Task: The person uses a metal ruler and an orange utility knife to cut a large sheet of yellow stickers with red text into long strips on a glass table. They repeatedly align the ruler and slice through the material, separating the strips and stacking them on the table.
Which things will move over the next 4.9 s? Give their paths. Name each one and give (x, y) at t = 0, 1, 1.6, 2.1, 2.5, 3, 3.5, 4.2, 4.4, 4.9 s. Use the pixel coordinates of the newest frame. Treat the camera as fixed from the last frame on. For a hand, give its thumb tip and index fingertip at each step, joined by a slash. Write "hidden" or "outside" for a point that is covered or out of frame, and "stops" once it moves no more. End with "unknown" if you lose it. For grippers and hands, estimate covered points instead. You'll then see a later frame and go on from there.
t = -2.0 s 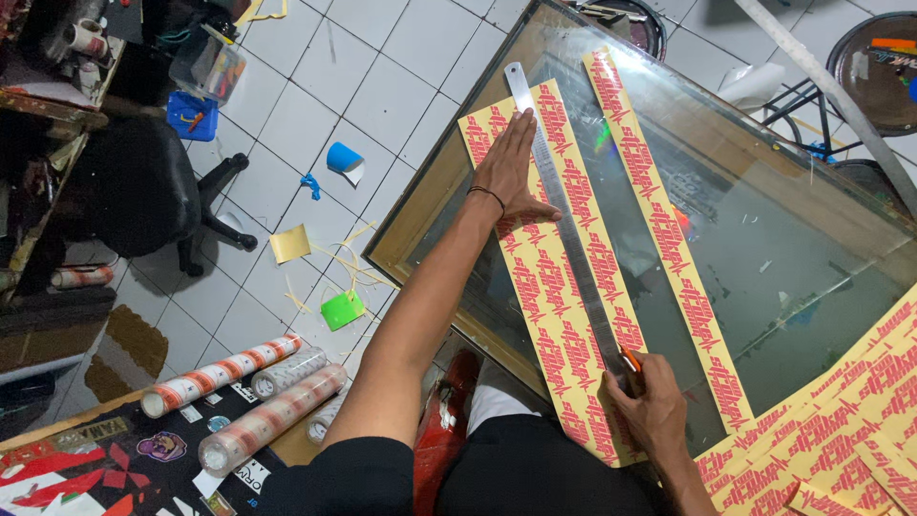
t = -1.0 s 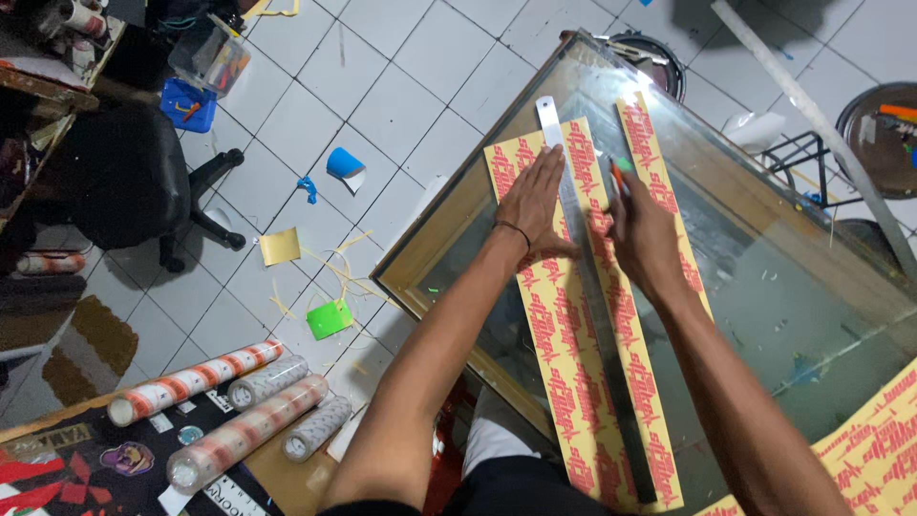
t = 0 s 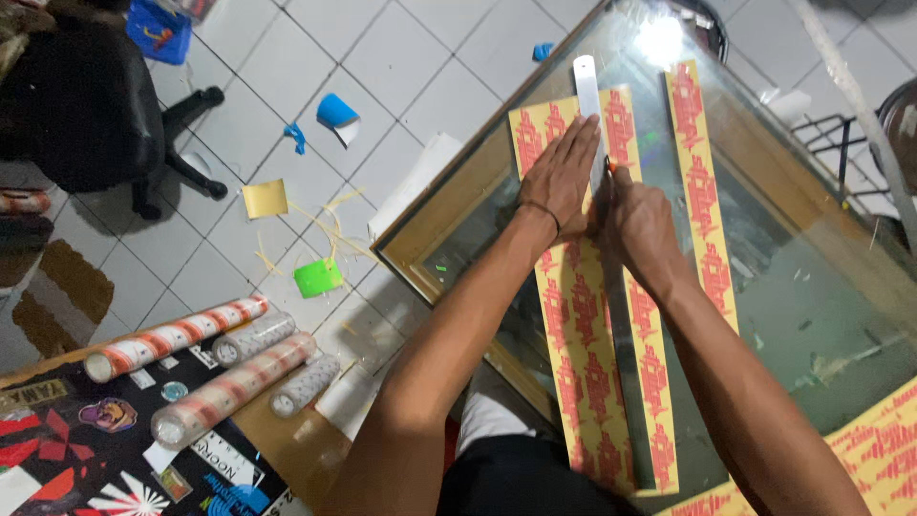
metal ruler: (612, 265) (612, 265) (612, 265) (612, 265) (612, 265) (612, 265) (635, 349) (630, 336) stops
orange utility knife: (612, 171) (637, 281) (625, 224) (623, 227) (634, 297) (649, 376) (654, 374) (655, 378) (661, 427) (696, 476)
left hand: (610, 219)/(600, 129) (618, 329)/(634, 267) (608, 310)/(608, 234) (618, 316)/(607, 232) (614, 317)/(608, 234) (628, 367)/(620, 268) (621, 406)/(640, 357) (616, 387)/(638, 354) (641, 439)/(637, 353) (639, 456)/(659, 368)
right hand: (618, 201)/(609, 178) (640, 298)/(630, 284) (636, 236)/(618, 237) (634, 238)/(617, 237) (631, 321)/(635, 307) (654, 402)/(649, 376) (665, 390)/(649, 396) (662, 399)/(650, 388) (663, 454)/(654, 413) (689, 490)/(697, 461)

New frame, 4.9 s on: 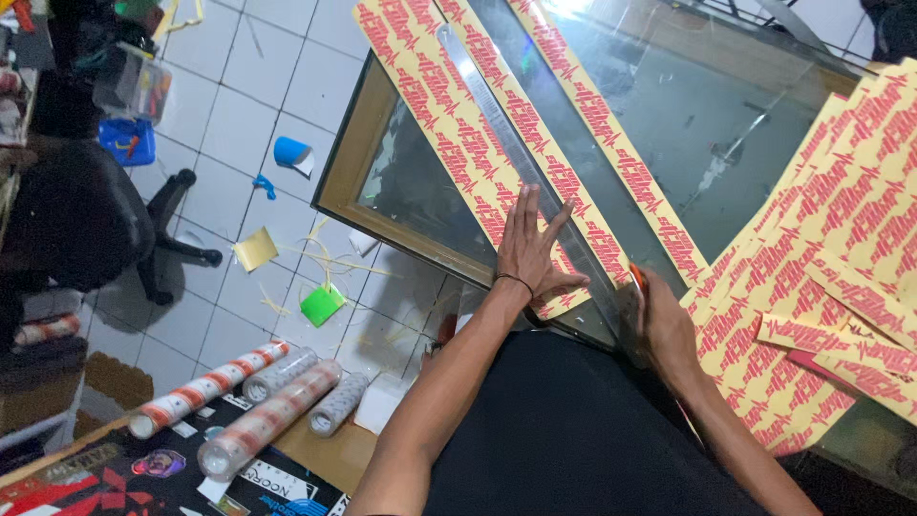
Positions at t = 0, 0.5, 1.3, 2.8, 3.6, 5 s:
metal ruler: (533, 179) (533, 182) (542, 177) (493, 130) (497, 138) (489, 127)
orange utility knife: (636, 278) (621, 264) (656, 239) (573, 233) (572, 245) (563, 238)
yellow sticker sheet with red text: (473, 158) (473, 158) (473, 158) (504, 156) stops
yellow sticker strip with red text: (537, 143) (537, 143) (553, 136) (630, 137) stops
left hand: (588, 286)/(567, 196) (593, 290)/(564, 196) (599, 290)/(566, 203) (455, 93)/(426, 61) (457, 68)/(424, 8) (472, 108)/(423, 13)
right hand: (634, 293)/(633, 266) (608, 277)/(632, 258) (645, 252)/(661, 226) (561, 259)/(577, 232) (560, 258)/(570, 235) (552, 251)/(559, 229)

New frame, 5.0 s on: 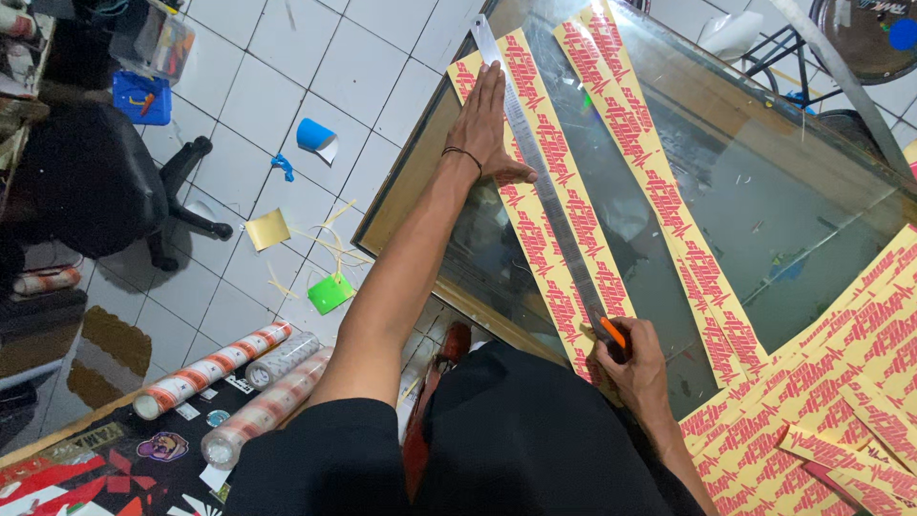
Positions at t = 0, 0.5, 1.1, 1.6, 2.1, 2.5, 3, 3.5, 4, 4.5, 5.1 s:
metal ruler: (545, 186) (556, 209) (561, 207) (561, 207) (561, 207) (561, 207) (579, 262) (577, 273) (577, 273) (577, 273) (567, 249)
orange utility knife: (613, 334) (580, 134) (499, 33) (507, 72) (572, 218) (571, 215) (569, 217) (569, 213) (589, 262) (652, 427) (655, 374)
left hand: (540, 184)/(504, 74) (538, 181)/(507, 73) (498, 117)/(499, 77) (503, 118)/(503, 73) (538, 182)/(504, 76) (590, 302)/(561, 228) (616, 370)/(583, 283) (621, 372)/(586, 286) (608, 355)/(588, 287) (610, 375)/(582, 289) (615, 373)/(613, 298)
right hand: (600, 345)/(610, 323) (572, 151)/(577, 131) (501, 50)/(501, 50) (514, 96)/(514, 90) (577, 248)/(577, 219) (575, 220)/(581, 231) (569, 218)/(581, 242) (569, 217)/(577, 241) (594, 289)/(591, 268) (661, 459)/(654, 421) (639, 384)/(663, 371)

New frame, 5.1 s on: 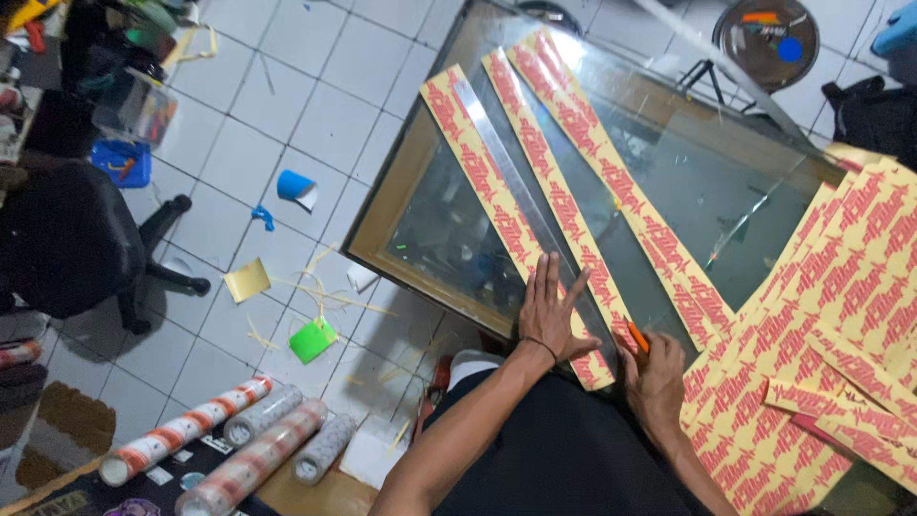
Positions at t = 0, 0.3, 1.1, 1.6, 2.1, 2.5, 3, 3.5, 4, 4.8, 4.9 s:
metal ruler: (542, 232) (538, 223) (553, 246) (542, 212) (525, 190) (524, 193) (523, 200) (521, 202) (520, 201) (516, 200) (522, 207)
orange utility knife: (638, 338) (634, 332) (749, 288) (605, 321) (593, 294) (594, 302) (594, 306) (595, 306) (593, 306) (598, 296) (586, 255)
yellow sticker sheet with red text: (513, 229) (513, 229) (513, 229) (524, 235) (537, 213) stops
yellow sticker strip with red text: (562, 204) (562, 204) (634, 209) stops
left hand: (601, 345)/(588, 266) (603, 332)/(582, 257) (547, 259)/(521, 215) (517, 218)/(483, 163) (523, 204)/(489, 155) (495, 144)/(461, 95) (492, 149)/(460, 99) (490, 148)/(461, 95) (504, 181)/(463, 96) stops
right hand: (624, 349)/(644, 334) (625, 347)/(646, 329) (721, 305)/(753, 297) (599, 344)/(615, 324) (587, 316)/(600, 300) (590, 325)/(600, 303) (588, 324)/(598, 306) (587, 325)/(597, 305) (586, 322)/(596, 301) (588, 303)/(595, 290) (580, 258)/(582, 254)

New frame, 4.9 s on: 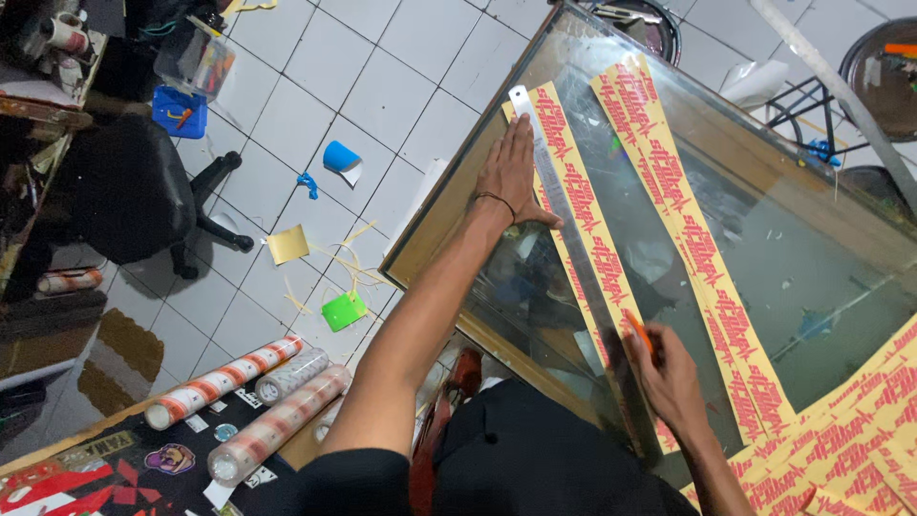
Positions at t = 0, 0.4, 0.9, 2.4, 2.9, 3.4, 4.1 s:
metal ruler: (576, 255) (581, 261) (581, 261) (596, 296) (595, 310) stops
orange utility knife: (639, 334) (542, 106) (539, 121) (600, 266) (597, 262) (596, 265) (624, 361)
left hand: (560, 230)/(530, 128) (540, 172)/(531, 121) (530, 158)/(529, 121) (631, 414)/(597, 320) (630, 420)/(603, 327) (629, 421)/(603, 328) (620, 405)/(601, 327)
right hand: (631, 337)/(635, 329) (552, 116)/(547, 98) (545, 148)/(540, 124) (604, 276)/(593, 273) (598, 275)/(601, 277) (596, 275)/(599, 282) (626, 393)/(625, 354)

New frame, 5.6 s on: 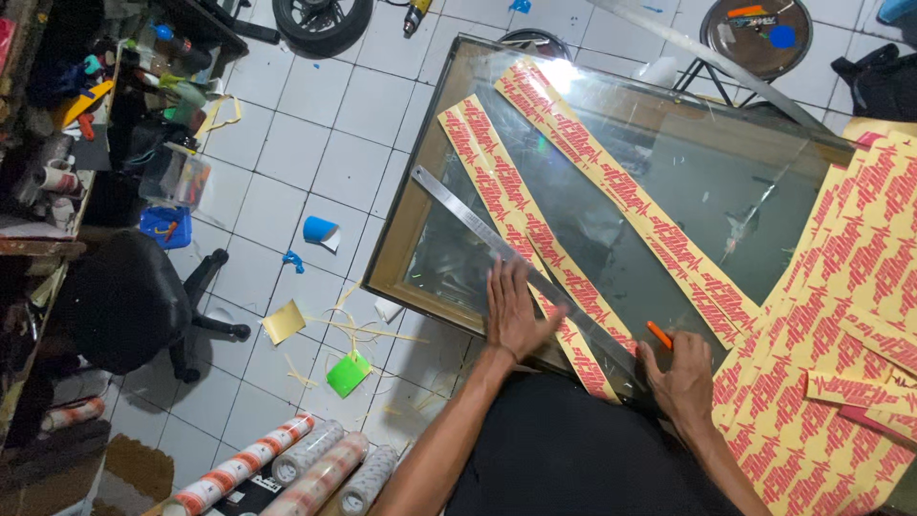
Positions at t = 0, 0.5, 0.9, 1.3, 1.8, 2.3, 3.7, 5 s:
metal ruler: (527, 269) (521, 254) (521, 254) (521, 254) (521, 254) (521, 258) (501, 271) (501, 271)
orange utility knife: (661, 335) (537, 243) (530, 232) (528, 230) (533, 237) (588, 257) (665, 299) (678, 286)
yellow sticker sheet with red text: (521, 261) (510, 240) (493, 230) (493, 230) (496, 232) (503, 232) (614, 230) outside
yellow sticker strip with red text: (623, 193) (623, 193) (623, 193) (623, 193) (623, 193) (623, 193) (623, 193) (642, 203)
yellow sticker strip with red text: (623, 198) (623, 198) (623, 198) (623, 198) (623, 198) (623, 198) (623, 198) (641, 204)
yellow sticker strip with red text: (629, 198) (629, 198) (629, 198) (629, 198) (629, 198) (629, 198) (629, 198) (646, 207)
yellow sticker strip with red text: (552, 251) (537, 232) (534, 225) (534, 225) (535, 223) (550, 225) (606, 237) outside
left hand: (566, 312)/(527, 264) (522, 244)/(521, 196) (517, 241)/(506, 192) (520, 241)/(513, 193) (520, 240)/(513, 192) (537, 247)/(498, 190) (595, 193)/(612, 157) (626, 266)/(627, 269)
right hand: (641, 348)/(665, 338) (541, 261)/(542, 244) (531, 241)/(531, 229) (532, 251)/(532, 231) (535, 257)/(537, 235) (570, 278)/(591, 251) (630, 318)/(629, 287) (670, 294)/(678, 295)

